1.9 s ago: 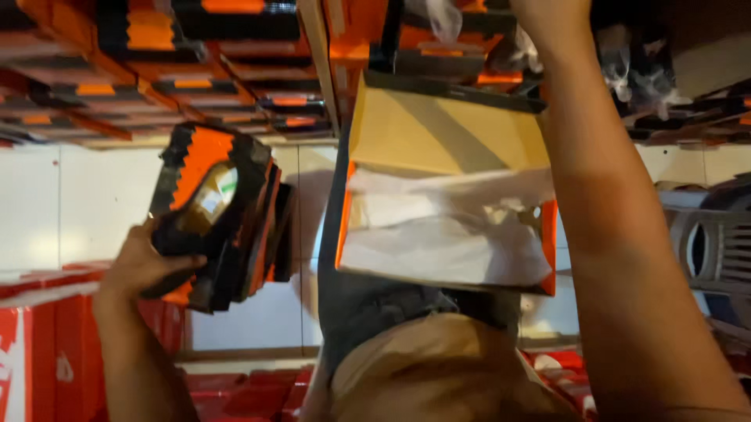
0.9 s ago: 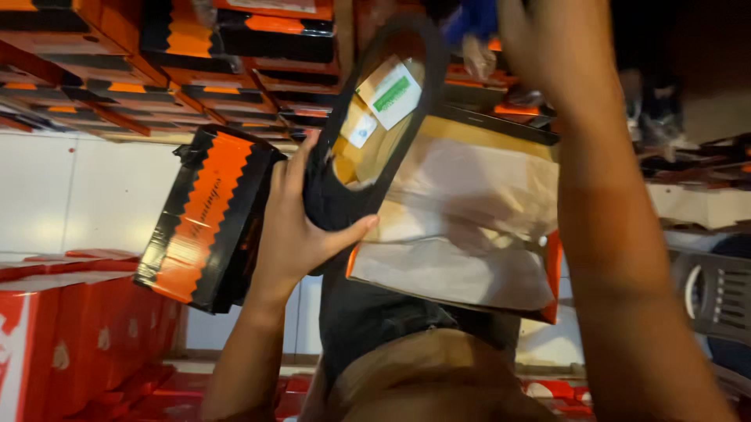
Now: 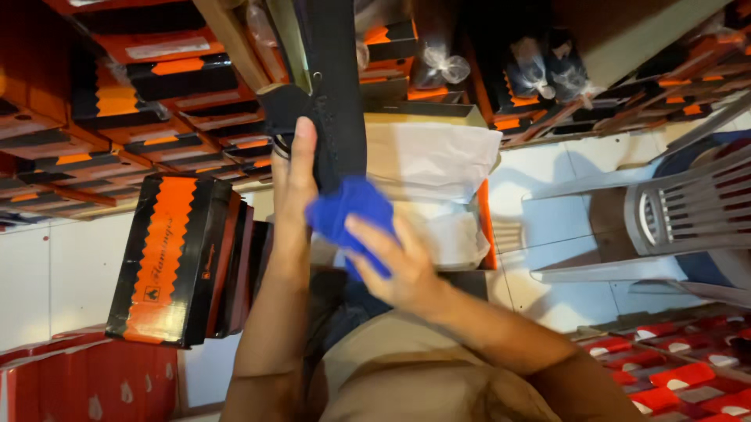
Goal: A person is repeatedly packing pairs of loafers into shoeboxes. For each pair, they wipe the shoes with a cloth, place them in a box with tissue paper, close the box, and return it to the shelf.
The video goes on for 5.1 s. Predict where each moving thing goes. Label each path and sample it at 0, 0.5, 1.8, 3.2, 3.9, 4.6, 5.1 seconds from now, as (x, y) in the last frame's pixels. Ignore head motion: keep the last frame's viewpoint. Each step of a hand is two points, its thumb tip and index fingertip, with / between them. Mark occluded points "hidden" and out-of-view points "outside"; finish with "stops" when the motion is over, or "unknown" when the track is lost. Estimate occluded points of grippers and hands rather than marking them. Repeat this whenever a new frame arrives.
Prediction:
black loafer: (323, 100) (348, 146) (378, 137) (372, 158) (393, 216) (310, 175) (294, 169)
blue cloth: (352, 220) (376, 67) (542, 182) (421, 150) (463, 98) hidden hidden
left hand: (332, 119)/(327, 116) (343, 172)/(342, 145) (306, 174)/(308, 129) (383, 198)/(340, 115) (389, 227)/(376, 148) (310, 196)/(278, 123) (304, 183)/(240, 113)
right hand: (361, 239)/(360, 214) (387, 110)/(397, 77) (489, 213)/(576, 182) (433, 166)/(438, 123) (457, 120)/(452, 91) unknown

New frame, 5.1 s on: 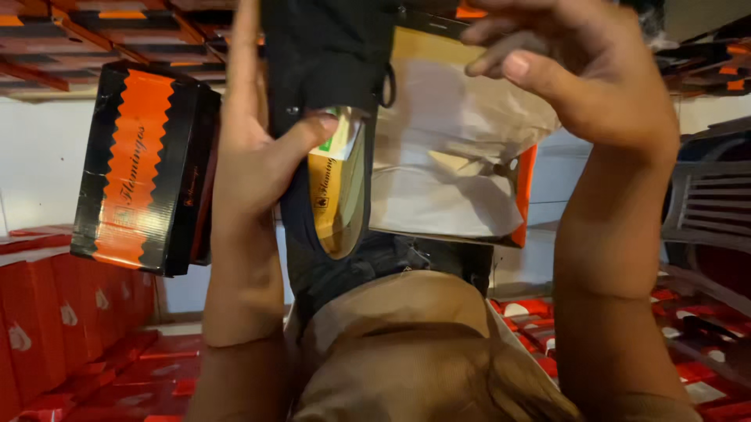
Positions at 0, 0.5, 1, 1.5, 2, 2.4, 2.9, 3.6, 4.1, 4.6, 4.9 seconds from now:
black loafer: (329, 100) (434, 178) (506, 110) (513, 112) (446, 129) (420, 135) (414, 147) (438, 170) (434, 185) (438, 174) (435, 170)
white tissue paper: (448, 152) (448, 152) (448, 152) (410, 191) (425, 189) (436, 187) (434, 196) (400, 165) (395, 172) (417, 194) (426, 190)
left hand: (340, 123)/outside (398, 190)/(496, 108) (464, 182)/(520, 124) (356, 87)/(356, 90) unknown
right hand: (515, 68)/(495, 15) (580, 202)/(569, 108) (540, 174)/(561, 99) (606, 212)/(616, 115) (508, 177)/(507, 120) (483, 186)/(474, 121) (471, 188)/(466, 130) (463, 189)/(467, 156) (460, 197)/(467, 166) (477, 185)/(473, 168) (527, 183)/(558, 138)

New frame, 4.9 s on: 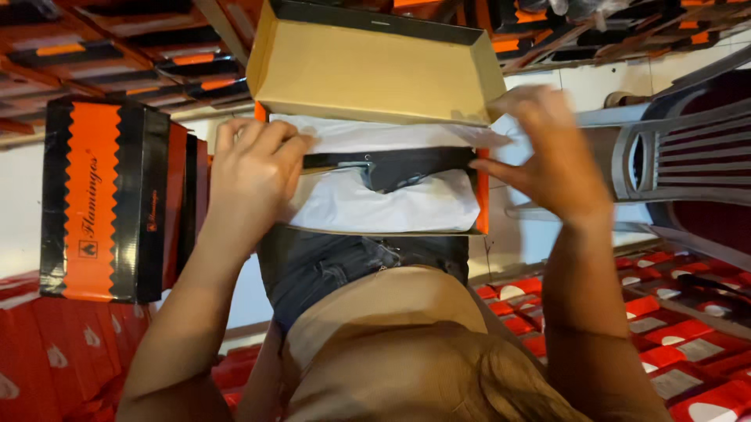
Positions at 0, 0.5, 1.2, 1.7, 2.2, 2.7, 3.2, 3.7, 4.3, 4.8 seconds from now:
black and orange shoebox: (373, 162) (373, 162) (375, 161) (376, 171) (371, 176) (369, 179) (367, 141) (438, 146) (504, 118) (460, 122)
left hand: (305, 152)/(313, 150) (292, 203)/(294, 212) (254, 74)/(228, 48) (192, 86)/(275, 91) (382, 217)/(375, 156) (296, 158)/(254, 116) (247, 100)/(258, 113) (341, 79)/(335, 71) (441, 158)/(446, 121) (435, 162)/(443, 128)
right hand: (481, 167)/(501, 118) (464, 209)/(459, 211) (522, 75)/(490, 76) (563, 108)/(502, 148) (389, 232)/(395, 171) (455, 175)/(465, 161) (521, 140)/(477, 139) (544, 172)/(523, 161) (543, 153)/(533, 171) (501, 157)/(492, 172)

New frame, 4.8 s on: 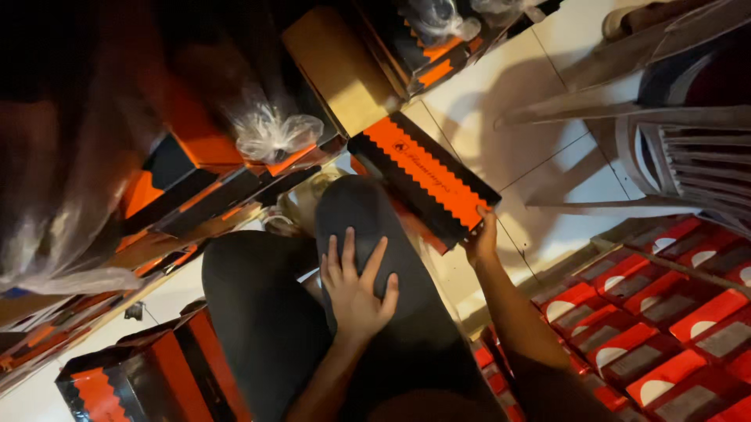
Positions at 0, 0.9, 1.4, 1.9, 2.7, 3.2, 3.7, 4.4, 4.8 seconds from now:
black and orange shoebox: (422, 178) (316, 133) (279, 112) (276, 105) (350, 7) stops
black and orange shoebox: (106, 393) (106, 393) (106, 393) (106, 393) (106, 393) (106, 393) (168, 363) (192, 355) (232, 361)
left hand: (396, 283)/(389, 247) (402, 310)/(379, 281) (401, 312)/(381, 283) (400, 312)/(381, 282) (378, 298)/(356, 270) (363, 217)/(340, 191) outside outside outside
right hand: (481, 203)/(482, 206) (364, 147)/(385, 128) (353, 171)/(346, 152) (334, 150)/(317, 139) (326, 173)/(312, 181) (400, 167)/(400, 140) (352, 190)/(353, 156) (200, 388)/(207, 326) (208, 389)/(195, 283)

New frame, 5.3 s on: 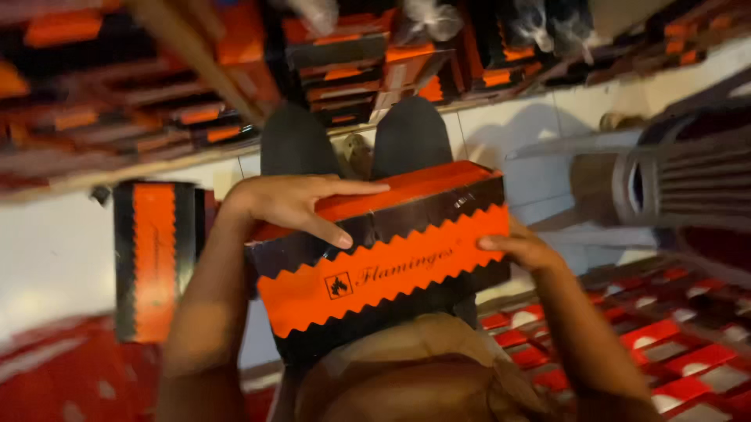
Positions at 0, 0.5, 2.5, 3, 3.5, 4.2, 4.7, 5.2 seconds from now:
black and orange shoebox: (385, 270) (517, 148) (508, 74) (491, 80) (482, 53) (469, 14) outside outside
left hand: (349, 249)/(383, 189) (343, 154)/(334, 130) (448, 48)/(431, 51) (428, 90)/(421, 94) (422, 95)/(411, 95) (390, 95)/(406, 73) (417, 83)/(419, 71) (443, 95)/(452, 105)
right hand: (473, 245)/(474, 193) (570, 198)/(541, 205) (513, 138)/(503, 160) (486, 131)/(471, 152) (471, 96)/(477, 127) (453, 62)/(452, 91) (441, 43)/(441, 78) (445, 162)/(436, 167)

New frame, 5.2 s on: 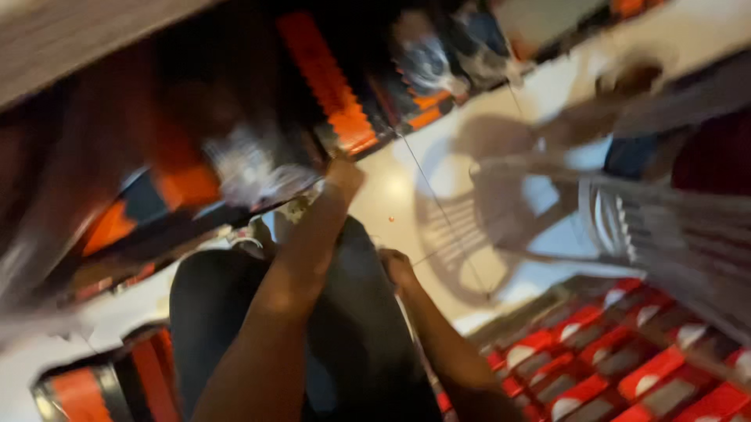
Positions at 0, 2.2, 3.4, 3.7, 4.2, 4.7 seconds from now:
black and orange shoebox: (80, 396) (111, 406) (273, 361) (275, 336) (276, 346) (281, 349)
left hand: (346, 200)/(361, 205) outside outside/(133, 393) (233, 369)/(212, 326) (226, 385)/(205, 341) outside/(134, 377)
right hand: (380, 247)/(376, 248) (390, 276)/(399, 261) (290, 374)/(298, 329) (294, 372)/(307, 335) (285, 388)/(301, 343) (351, 370)/(361, 311)

